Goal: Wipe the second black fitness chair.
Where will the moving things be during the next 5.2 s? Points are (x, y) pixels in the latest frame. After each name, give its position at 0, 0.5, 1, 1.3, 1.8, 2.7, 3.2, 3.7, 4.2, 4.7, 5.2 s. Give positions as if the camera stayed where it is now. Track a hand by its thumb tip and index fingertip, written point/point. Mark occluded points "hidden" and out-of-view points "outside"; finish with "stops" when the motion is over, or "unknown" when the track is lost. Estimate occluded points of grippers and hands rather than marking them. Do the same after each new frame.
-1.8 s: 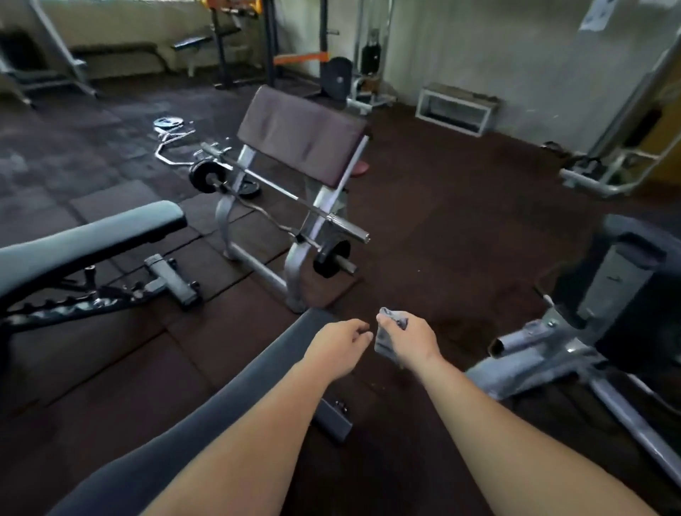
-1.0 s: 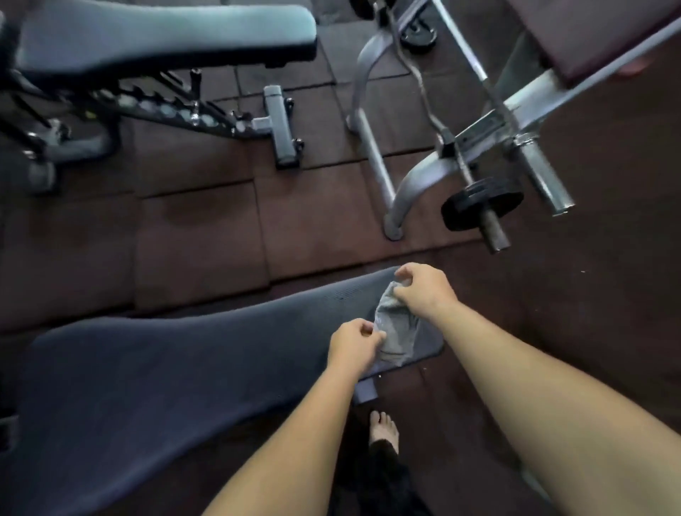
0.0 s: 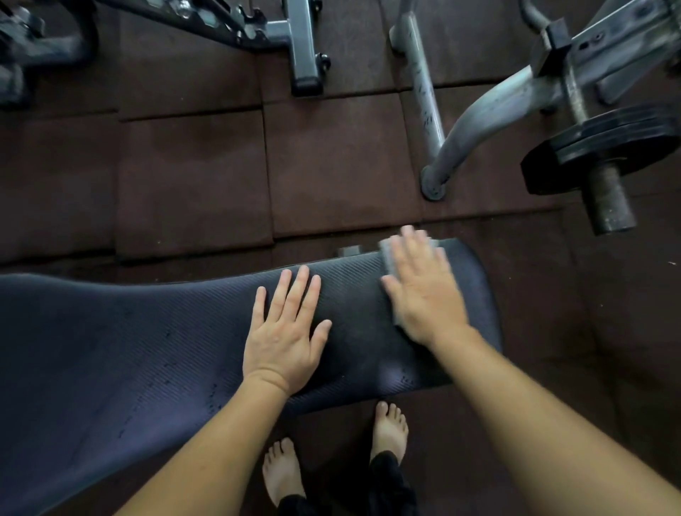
small grey cleaning cloth: (410, 270) (430, 265) (466, 290) (408, 346) (405, 343) (377, 330) (422, 285) (399, 286) (331, 297) (256, 302) (246, 314)
left hand: (322, 321)/(309, 280) (320, 321)/(308, 280) (321, 321)/(308, 279) (321, 321)/(307, 279) (321, 321)/(307, 280) (321, 321)/(308, 280) (321, 321)/(308, 280) (247, 326)/(235, 284) (178, 338)/(164, 297) stops
right hand: (389, 280)/(398, 241) (409, 275)/(420, 237) (447, 293)/(478, 261) (385, 358)/(404, 315) (342, 348)/(363, 306) (352, 335)/(376, 296) (407, 278)/(434, 249) (371, 284)/(398, 253) (308, 308)/(326, 268) (236, 313)/(252, 272) (229, 328)/(239, 286)

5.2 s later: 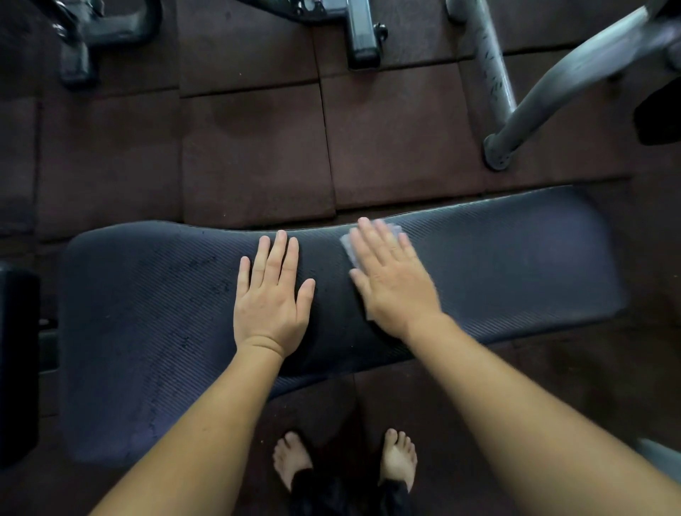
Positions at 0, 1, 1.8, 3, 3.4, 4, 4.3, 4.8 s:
small grey cleaning cloth: (372, 257) (303, 319) (348, 264) (309, 278) (206, 265) (220, 352) (242, 344) (223, 334)
left hand: (304, 279)/(286, 243) (227, 310)/(210, 267) (229, 310)/(212, 270) (152, 320)/(140, 277) (151, 320)/(140, 277) (151, 319)/(139, 276) (149, 320)/(138, 277) (35, 362)/(41, 311)
right hand: (359, 270)/(361, 232) (277, 335)/(298, 291) (326, 265)/(344, 228) (286, 280)/(312, 242) (182, 271)/(199, 230) (203, 360)/(220, 316) (212, 346)/(254, 309) (195, 340)/(237, 302)

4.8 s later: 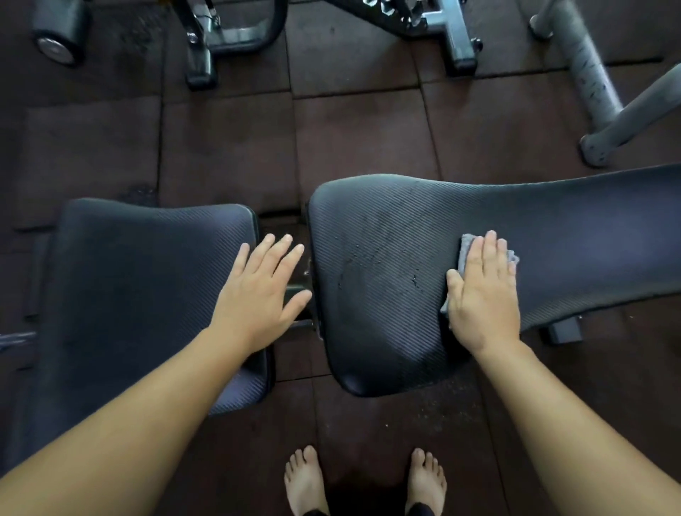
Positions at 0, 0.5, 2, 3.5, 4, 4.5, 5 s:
small grey cleaning cloth: (477, 268) (432, 206) (342, 266) (359, 300) (377, 329) (384, 325) (373, 291)
left hand: (305, 290)/(295, 248) (314, 302)/(303, 255) (315, 311)/(304, 258) (318, 321)/(304, 261) stops
right hand: (456, 272)/(481, 242) (411, 201)/(436, 175) (326, 280)/(334, 241) (337, 312)/(350, 270) (355, 339)/(370, 298) (359, 334)/(379, 295) (355, 301)/(368, 262)

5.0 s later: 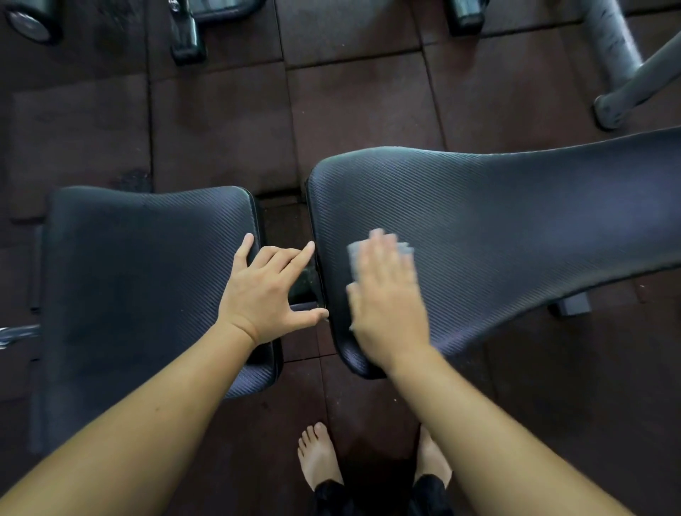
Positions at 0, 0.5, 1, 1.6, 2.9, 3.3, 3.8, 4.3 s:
small grey cleaning cloth: (379, 272) (338, 232) (345, 246) (339, 269) (219, 286) (191, 238) (166, 236) (222, 267)
left hand: (325, 308)/(306, 242) (325, 307)/(304, 244) (325, 307)/(306, 244) (338, 282)/(321, 259) (118, 293)/(113, 255) (118, 292)/(113, 254) (111, 290)/(109, 254) (110, 291)/(108, 253)
right hand: (361, 283)/(372, 242) (322, 240)/(328, 206) (328, 254)/(336, 217) (331, 242)/(330, 235) (183, 308)/(200, 262) (143, 252)/(172, 211) (124, 252)/(146, 211) (190, 280)/(220, 240)

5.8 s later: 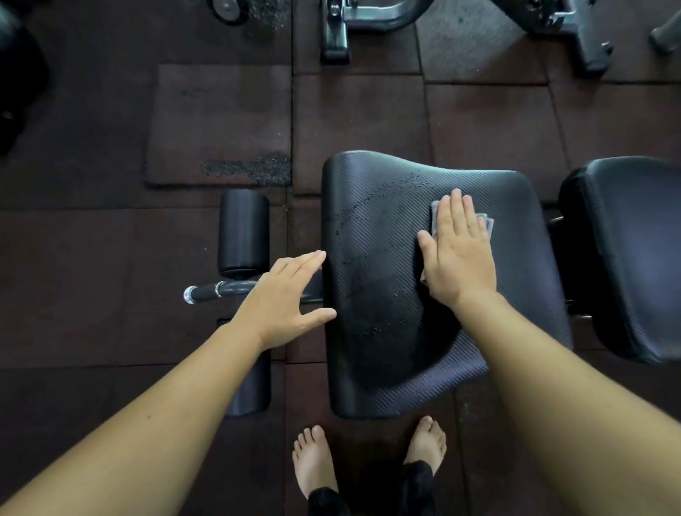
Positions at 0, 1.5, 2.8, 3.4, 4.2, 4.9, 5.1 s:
small grey cleaning cloth: (458, 234) (352, 209) (350, 252) (374, 387) (402, 310) (435, 236) (409, 234)
left hand: (333, 310)/(321, 252) (334, 320)/(320, 254) (330, 364)/(318, 285) (326, 389)/(318, 310) (331, 383)/(322, 299) stops
right hand: (428, 232)/(451, 203) (342, 226)/(331, 197) (332, 271)/(322, 252) (358, 429)/(331, 401) (385, 327)/(401, 286) (419, 250)/(432, 219) (391, 251)/(405, 215)

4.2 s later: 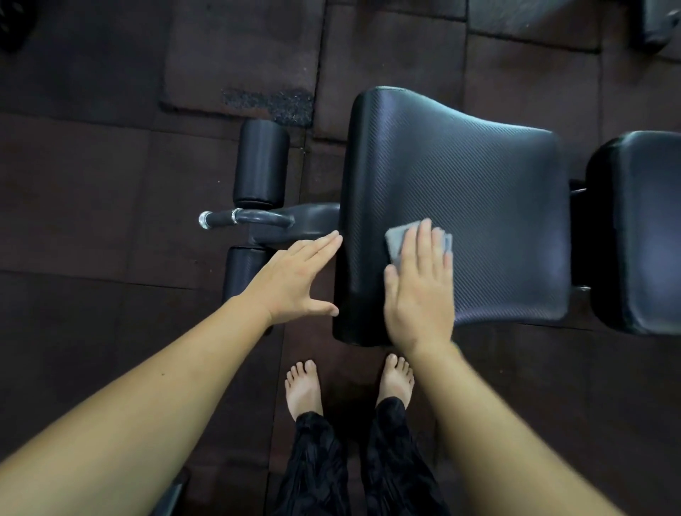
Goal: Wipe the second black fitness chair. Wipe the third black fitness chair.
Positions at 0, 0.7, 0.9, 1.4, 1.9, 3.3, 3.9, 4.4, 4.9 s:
small grey cleaning cloth: (415, 251) (459, 185) (434, 179) (388, 170) (391, 276) (182, 212) hidden hidden hidden
left hand: (337, 311)/(338, 233) (339, 311)/(338, 233) (338, 310)/(338, 232) (338, 309)/(339, 230) (344, 282)/(334, 230) outside/(135, 226) unknown
right hand: (396, 265)/(417, 229) (441, 197)/(458, 168) (413, 194)/(433, 160) (378, 189)/(378, 155) (385, 253)/(370, 215) unknown

